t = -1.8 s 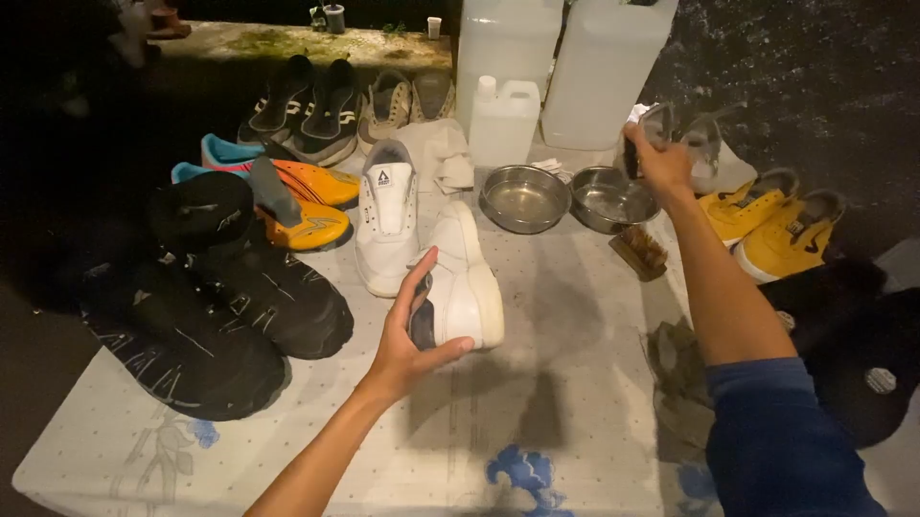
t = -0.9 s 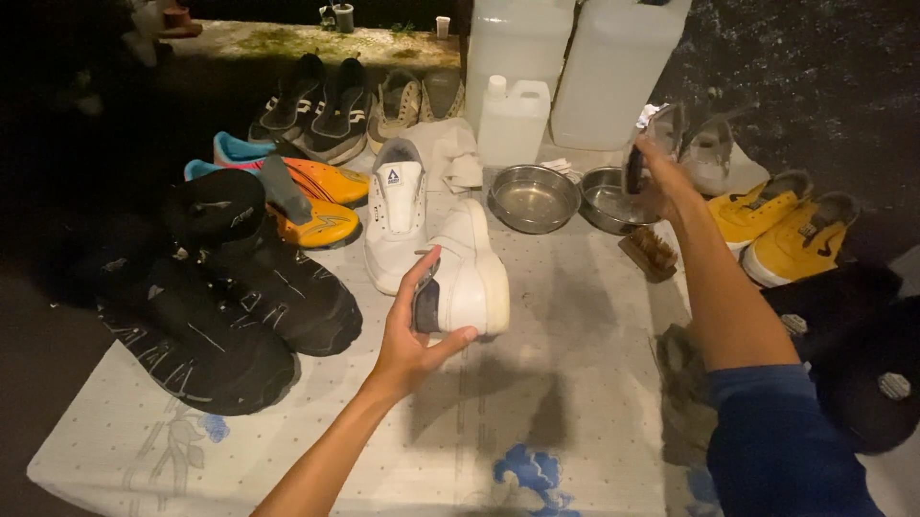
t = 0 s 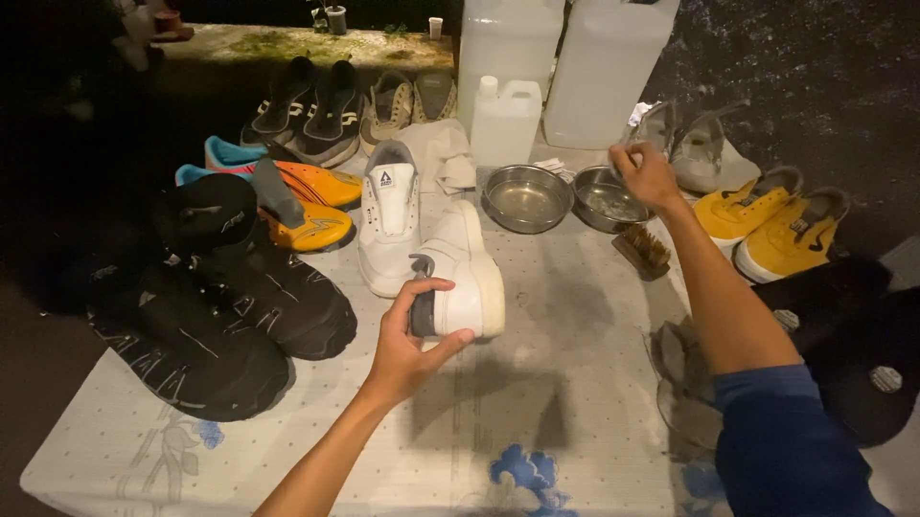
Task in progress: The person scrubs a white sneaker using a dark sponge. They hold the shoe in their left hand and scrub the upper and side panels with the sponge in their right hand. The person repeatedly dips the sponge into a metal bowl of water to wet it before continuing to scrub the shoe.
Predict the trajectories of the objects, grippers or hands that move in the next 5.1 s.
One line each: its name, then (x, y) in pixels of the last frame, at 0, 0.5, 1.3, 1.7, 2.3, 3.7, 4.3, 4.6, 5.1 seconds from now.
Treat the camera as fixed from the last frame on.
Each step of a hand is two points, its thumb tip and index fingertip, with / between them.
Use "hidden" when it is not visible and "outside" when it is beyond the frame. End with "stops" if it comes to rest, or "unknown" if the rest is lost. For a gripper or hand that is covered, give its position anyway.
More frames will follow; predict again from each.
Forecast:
dark rectangular scrubbing sponge: (632, 159) (617, 164) (624, 157) (617, 179) (630, 144) (642, 130) (625, 152) (611, 177) (614, 180)
left hand: (470, 336)/(444, 291) (466, 331)/(433, 281) (468, 331)/(433, 280) (468, 332)/(433, 279) (462, 322)/(430, 269) (451, 308)/(430, 295) (447, 304)/(428, 288) (449, 305)/(430, 290) (455, 315)/(437, 272)
right hand: (607, 146)/(626, 149) (595, 156)/(619, 151) (604, 151)/(628, 140) (596, 174)/(620, 164) (611, 142)/(637, 114) (619, 129)/(647, 106) (604, 144)/(630, 135) (593, 181)/(617, 171) (596, 180)/(613, 163)

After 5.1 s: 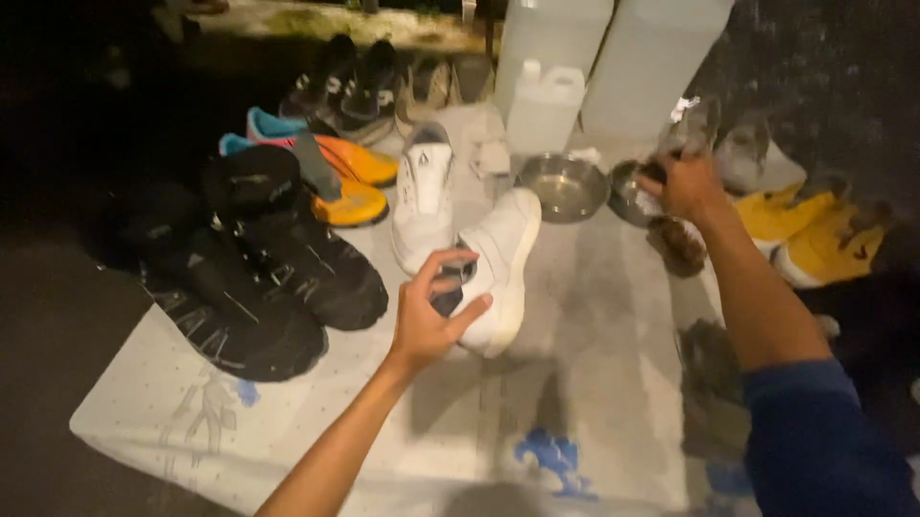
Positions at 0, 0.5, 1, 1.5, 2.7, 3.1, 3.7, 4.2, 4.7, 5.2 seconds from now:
white sneaker: (493, 270) (496, 271) (499, 273) (499, 272) (493, 269) (492, 251) (499, 225) (527, 240) (494, 259) (477, 278)
dark rectangular scrubbing sponge: (653, 175) (661, 172) (657, 176) (653, 171) (662, 155) (688, 140) (713, 138) (686, 156) (686, 165) (663, 168)
left hand: (491, 298)/(475, 254) (493, 300)/(480, 262) (497, 304)/(484, 271) (495, 301)/(481, 262) (489, 293)/(470, 257) (496, 306)/(446, 224) (489, 204)/(454, 124) (520, 239)/(511, 140) (472, 290)/(453, 193) (457, 298)/(434, 193)
right hand: (634, 174)/(653, 157) (639, 172)/(660, 161) (636, 174)/(655, 160) (630, 167)/(649, 153) (638, 147)/(665, 137) (691, 123)/(698, 129) (704, 117)/(702, 120) (667, 141)/(670, 143) (729, 131)/(693, 151) (637, 174)/(665, 157)

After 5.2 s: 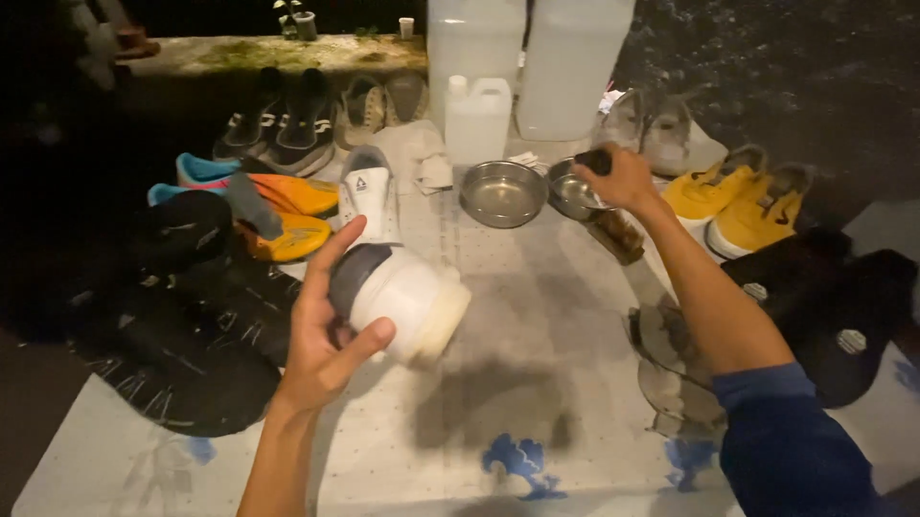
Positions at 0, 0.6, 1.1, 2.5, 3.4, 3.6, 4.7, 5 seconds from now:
white sneaker: (405, 302) (364, 286) (389, 263) (421, 314) (421, 341) (428, 339) (407, 374) (412, 377)
dark rectangular scrubbing sponge: (594, 162) (607, 157) (640, 168) (610, 172) (610, 173) (608, 172) (601, 178) (588, 183)
left hand: (387, 325)/(352, 223) (330, 273)/(311, 203) (374, 220)/(333, 160) (322, 293)/(345, 236) (480, 275)/(463, 178) (492, 287)/(487, 213) (460, 330)/(432, 261) (465, 329)/(472, 278)
right hand: (570, 171)/(594, 151) (583, 162)/(611, 138) (623, 152)/(641, 146) (596, 171)/(612, 154) (593, 174)/(612, 154) (593, 173)/(613, 154) (588, 176)/(601, 160) (573, 189)/(590, 161)

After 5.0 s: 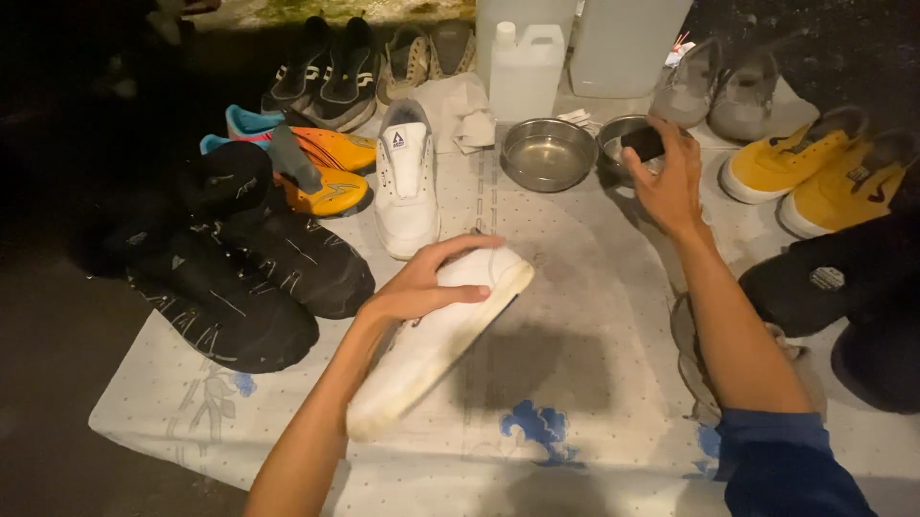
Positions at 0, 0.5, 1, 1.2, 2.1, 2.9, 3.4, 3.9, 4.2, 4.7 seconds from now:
white sneaker: (436, 333) (452, 315) (449, 309) (449, 313) stops
dark rectangular scrubbing sponge: (643, 144) (657, 139) (638, 125) (691, 71) (526, 260) (506, 300) (514, 301) (501, 310) (509, 304) (520, 289)
left hand: (491, 290)/(504, 239) (503, 285)/(525, 232) (493, 260)/(510, 225) (492, 261)/(514, 229) (493, 243)/(502, 214) stops
right hand: (624, 150)/(647, 118) (643, 137)/(659, 117) (620, 132)/(640, 98) (656, 85)/(688, 48) (504, 291)/(514, 236) (504, 340)/(485, 281) (503, 333)/(501, 282) (495, 349)/(489, 294) (497, 341)/(494, 287) (508, 321)/(508, 270)

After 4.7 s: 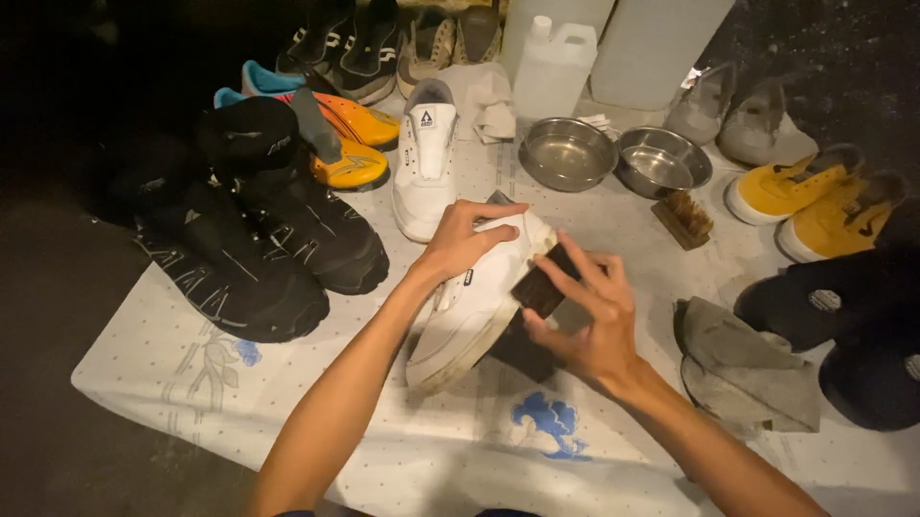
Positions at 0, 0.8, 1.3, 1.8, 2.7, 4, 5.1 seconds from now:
dark rectangular scrubbing sponge: (546, 281) (531, 291) (525, 302) (538, 288) (551, 275) (544, 277) (550, 265)
left hand: (517, 231)/(527, 204) (514, 231)/(524, 203) (516, 232)/(527, 204) (515, 232)/(526, 204) (528, 248)/(539, 218) stops
right hand: (529, 312)/(537, 261) (517, 327)/(519, 272) (511, 335)/(507, 286) (519, 320)/(522, 269) (533, 302)/(536, 258) (525, 308)/(528, 261) (525, 294)/(534, 250)

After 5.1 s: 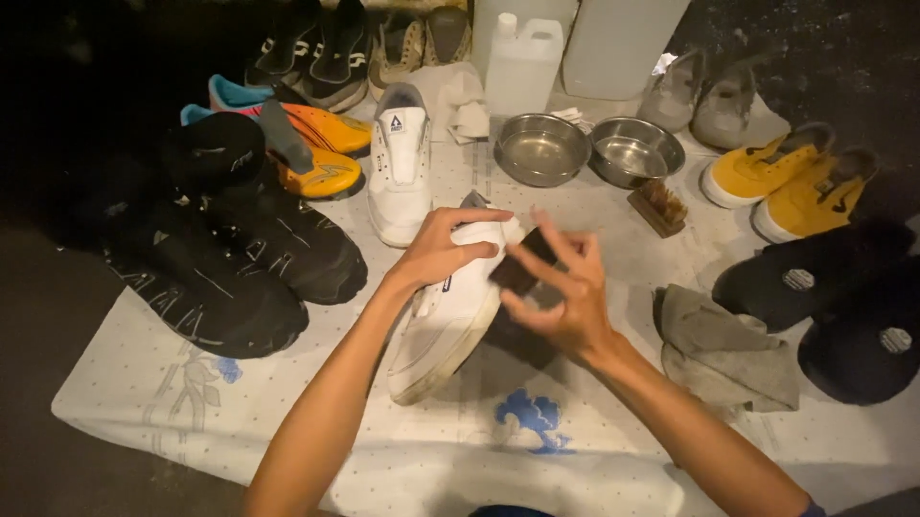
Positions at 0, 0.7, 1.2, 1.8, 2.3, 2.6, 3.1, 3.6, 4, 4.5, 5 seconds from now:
dark rectangular scrubbing sponge: (525, 263) (531, 256) (510, 287) (500, 298) (520, 261) (530, 250) (520, 260) (519, 271) (530, 263) (524, 269) (520, 278)
right hand: (502, 293)/(507, 249) (510, 283)/(518, 241) (493, 319)/(493, 271) (482, 338)/(483, 283) (497, 287)/(505, 242) (509, 274)/(519, 229) (501, 292)/(502, 246) (506, 302)/(500, 259) (510, 287)/(512, 251) (508, 296)/(507, 257) (505, 304)/(505, 263)

